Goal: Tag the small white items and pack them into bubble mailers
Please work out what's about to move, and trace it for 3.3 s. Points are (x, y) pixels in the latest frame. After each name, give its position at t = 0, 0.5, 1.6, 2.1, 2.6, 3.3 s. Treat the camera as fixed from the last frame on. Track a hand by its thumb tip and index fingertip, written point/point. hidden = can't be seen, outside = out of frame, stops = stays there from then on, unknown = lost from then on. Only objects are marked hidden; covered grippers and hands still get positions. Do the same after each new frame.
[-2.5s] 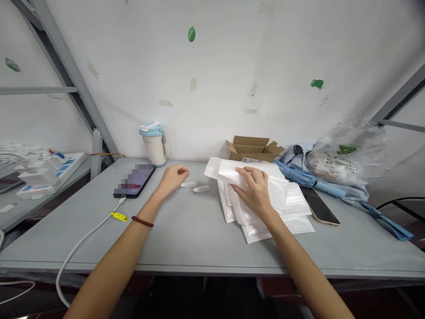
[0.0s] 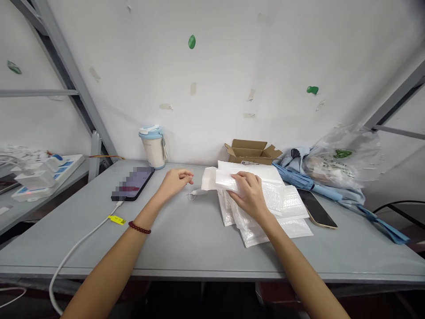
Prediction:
small white item with string loop: (200, 191) (198, 190) (204, 182) (209, 185) hidden hidden
left hand: (194, 178)/(194, 178) (191, 193)/(189, 195) (201, 181)/(198, 184) (210, 185)/(210, 186) (214, 193)/(219, 197) (213, 184)/(207, 195)
right hand: (229, 189)/(231, 176) (232, 185)/(234, 174) (230, 189)/(231, 177) (227, 193)/(227, 181) (229, 193)/(225, 183) (235, 190)/(223, 178)

